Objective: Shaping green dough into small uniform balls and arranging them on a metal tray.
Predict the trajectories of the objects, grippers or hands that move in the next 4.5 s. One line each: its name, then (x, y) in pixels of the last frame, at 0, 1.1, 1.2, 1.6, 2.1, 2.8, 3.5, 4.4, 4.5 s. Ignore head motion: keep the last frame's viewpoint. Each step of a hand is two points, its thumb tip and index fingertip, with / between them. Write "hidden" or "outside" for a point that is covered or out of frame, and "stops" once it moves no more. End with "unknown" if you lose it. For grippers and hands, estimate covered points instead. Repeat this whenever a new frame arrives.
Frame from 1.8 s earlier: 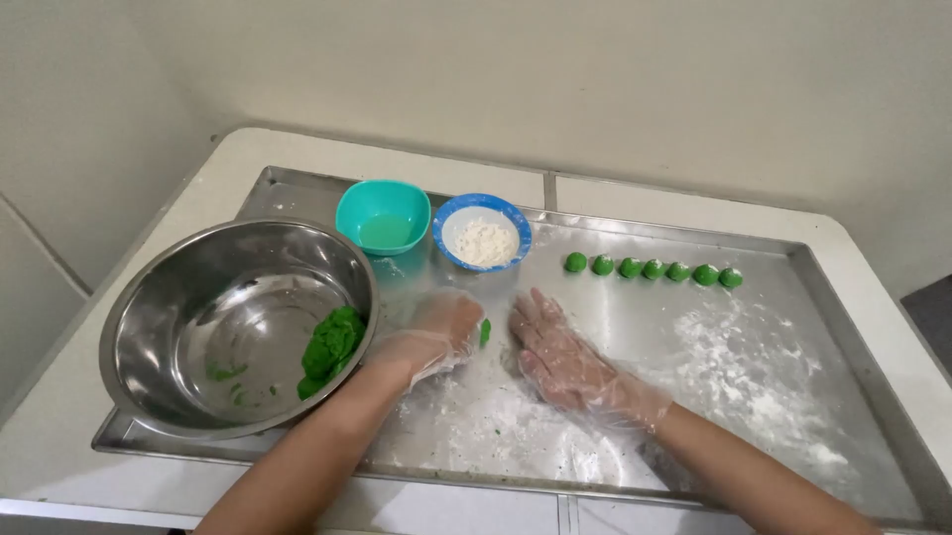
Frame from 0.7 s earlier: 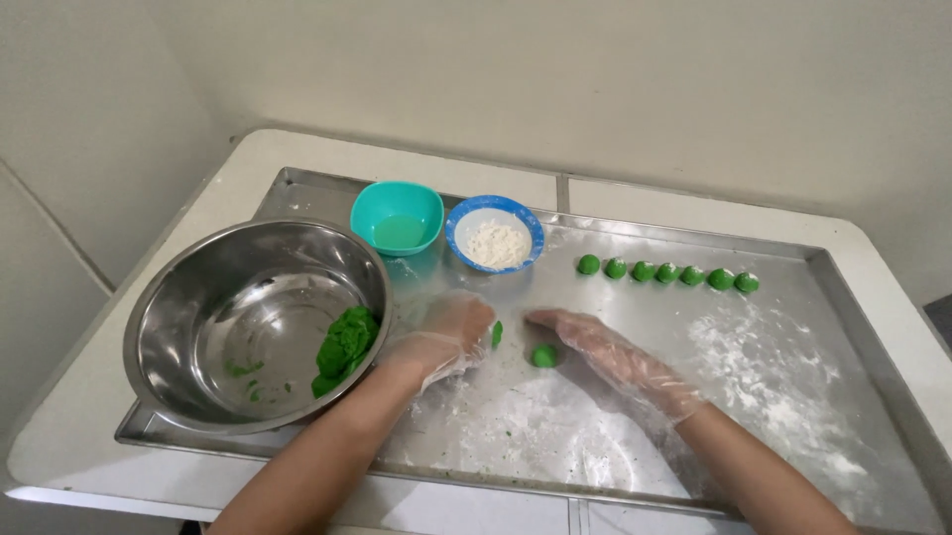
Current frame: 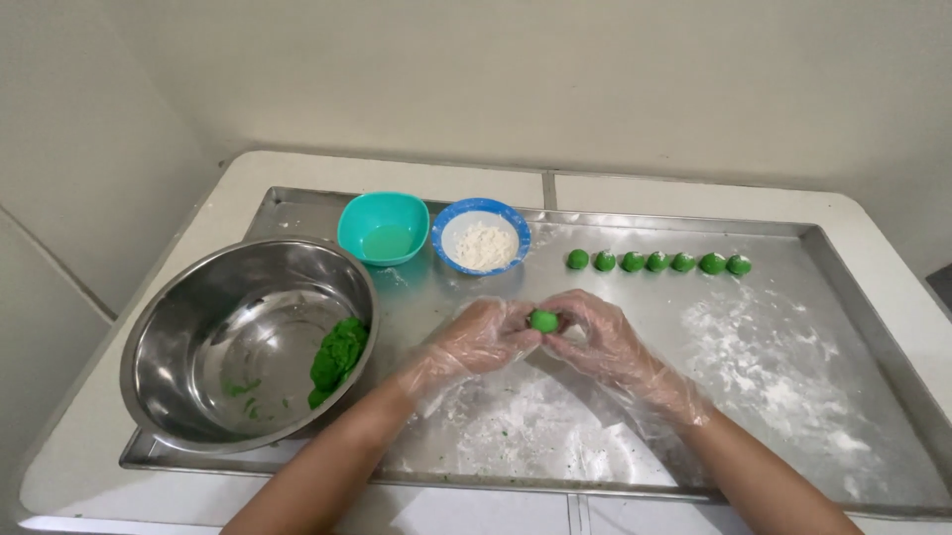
small green dough ball: (544, 321) (567, 342) (567, 338) (567, 341) (552, 318) (546, 329) (553, 318) (552, 301) (553, 300)
left hand: (550, 338)/(552, 322) (570, 357)/(573, 333) (567, 353)/(570, 331) (581, 359)/(578, 335) (548, 316)/(556, 319) (564, 346)/(557, 342) (554, 307)/(568, 310) (546, 307)/(550, 281) (547, 305)/(549, 280)
right hand: (536, 341)/(536, 305) (525, 349)/(532, 304) (525, 349)/(532, 303) (527, 346)/(533, 297) (540, 335)/(538, 293) (538, 343)/(538, 312) (541, 331)/(547, 295) (550, 319)/(562, 283) (551, 318)/(561, 287)

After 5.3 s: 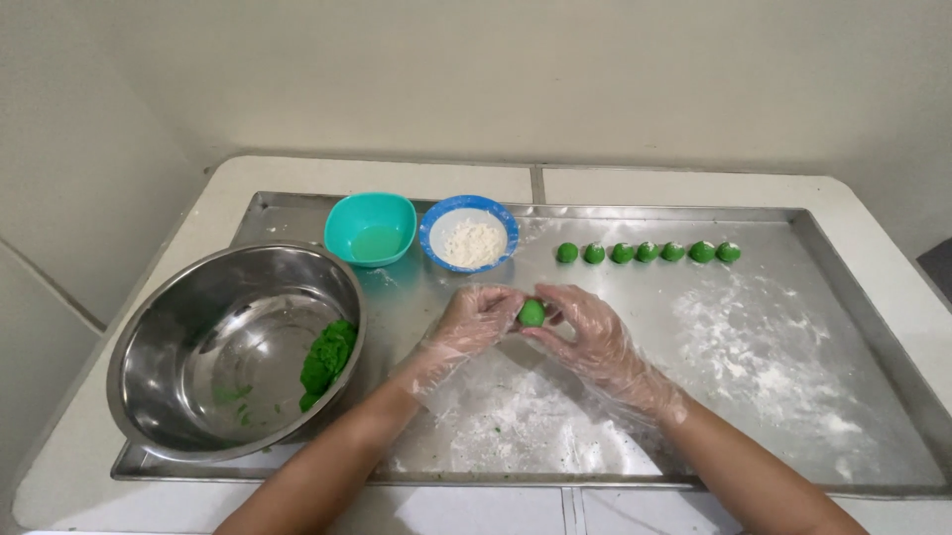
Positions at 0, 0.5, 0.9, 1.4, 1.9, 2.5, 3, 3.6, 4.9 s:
small green dough ball: (531, 312) (532, 319) (528, 325) (630, 240) (767, 253) stops
left hand: (523, 298)/(530, 296) (527, 302)/(528, 306) (528, 306)/(525, 313) (522, 321)/(524, 315) (513, 326)/(513, 308) (514, 327)/(513, 315) (517, 329)/(513, 318) (516, 331)/(516, 323) (474, 348)/(479, 331)
right hand: (525, 325)/(536, 287) (522, 331)/(516, 299) (510, 337)/(516, 306) (617, 251)/(625, 222) (764, 266)/(772, 242) (752, 258)/(759, 249) (755, 262)/(756, 251) (770, 240)/(755, 262) (483, 229)/(486, 240)

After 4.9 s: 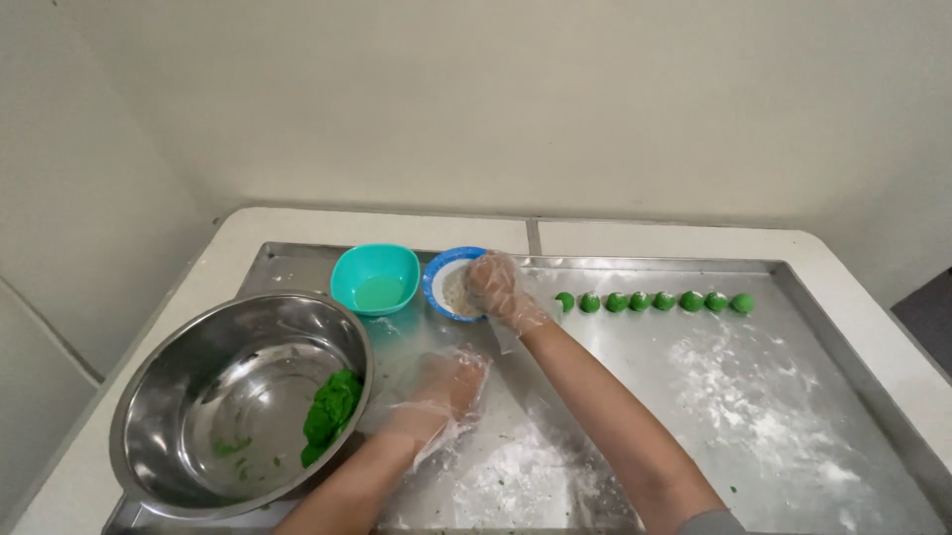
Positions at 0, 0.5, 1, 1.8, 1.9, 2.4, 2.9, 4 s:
right hand: (476, 276)/(479, 287) (504, 255)/(506, 256) (737, 264)/(747, 266) (749, 294)/(753, 289) (750, 296)/(753, 291) (749, 291)/(749, 289) (578, 290)/(575, 298) (563, 290)/(571, 303)

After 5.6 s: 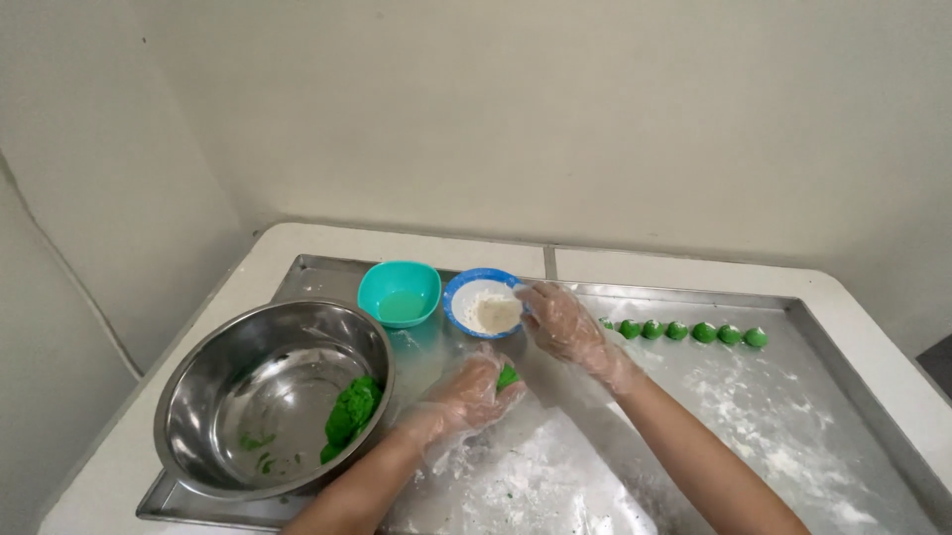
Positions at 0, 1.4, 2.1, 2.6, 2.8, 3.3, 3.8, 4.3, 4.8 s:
lump of green dough: (506, 377) (553, 372) (562, 370) (559, 373) (565, 375) (554, 357) (564, 355) (565, 363) (562, 352)
left hand: (523, 386)/(507, 376) (533, 347)/(546, 330) (562, 388)/(538, 377) (570, 388)/(546, 383) (564, 382)/(550, 387) (538, 344)/(544, 359) (555, 349)/(557, 358) (557, 372)/(550, 351) (563, 359)/(547, 356)
right hand: (529, 309)/(519, 294) (545, 377)/(548, 357) (561, 369)/(563, 349) (561, 361)/(560, 365) (574, 354)/(568, 365) (571, 355)/(563, 349) (551, 372)/(566, 334) (566, 377)/(563, 343) (561, 365)/(560, 346)

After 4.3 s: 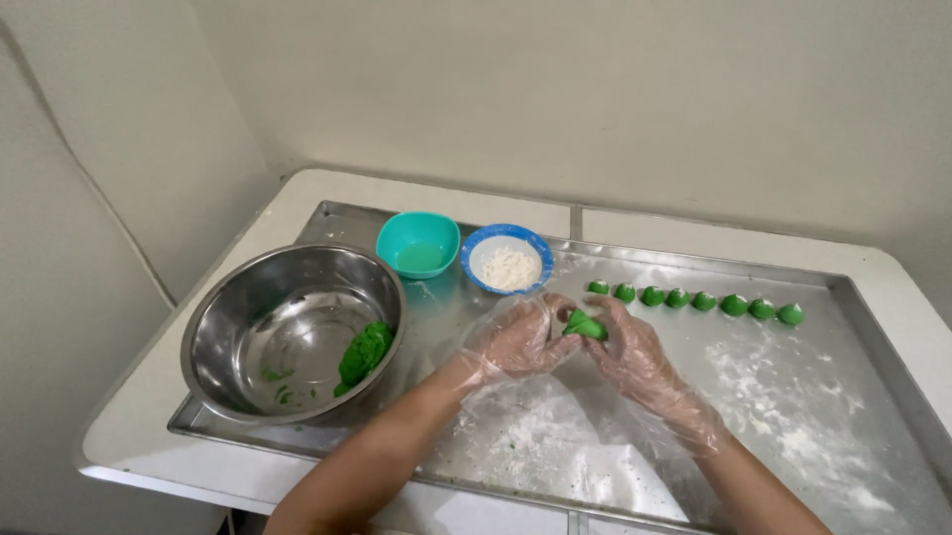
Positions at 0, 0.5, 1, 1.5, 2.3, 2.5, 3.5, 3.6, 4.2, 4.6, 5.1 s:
lump of green dough: (583, 324) (581, 312) (574, 323) (583, 323) (585, 348) (588, 346) (614, 334) (615, 335) (610, 341) (597, 336) (594, 340)
left hand: (574, 331)/(569, 310) (581, 319)/(565, 315) (575, 320)/(562, 325) (566, 311)/(569, 322) (579, 326)/(589, 336) (584, 325)/(591, 336) (555, 293)/(567, 297) (556, 293)/(569, 297) (569, 305)/(577, 308) (560, 294)/(568, 297) (556, 286)/(565, 294)
right hand: (584, 338)/(584, 304) (578, 325)/(580, 306) (577, 322)/(572, 315) (599, 318)/(592, 304) (552, 368)/(574, 298) (550, 362)/(570, 304) (576, 324)/(591, 328) (575, 325)/(594, 334) (578, 331)/(594, 349) (559, 336)/(567, 323) (561, 342)/(567, 331)

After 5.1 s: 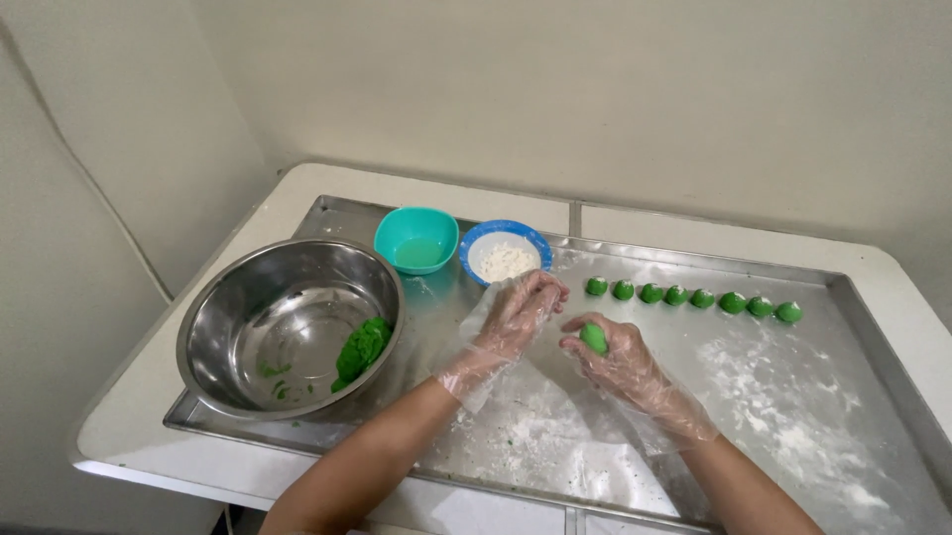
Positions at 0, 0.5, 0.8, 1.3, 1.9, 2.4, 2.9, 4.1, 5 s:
lump of green dough: (593, 337) (606, 341) (617, 339) (601, 325) (597, 338) (590, 321) (596, 329) (575, 327) (581, 315)
left hand: (556, 283)/(565, 292) (559, 287)/(568, 299) (559, 287)/(568, 300) (544, 277)/(553, 292) (548, 279)/(555, 297) (540, 275)/(549, 295) (547, 285)/(552, 296) (568, 329)/(578, 317) (575, 329)/(581, 299)
right hand: (561, 339)/(567, 329) (574, 328)/(591, 358) (585, 321)/(603, 357) (573, 331)/(568, 321) (565, 336)/(584, 359) (576, 334)/(563, 315) (579, 335)/(584, 352) (574, 333)/(569, 346) (582, 347)/(581, 332)

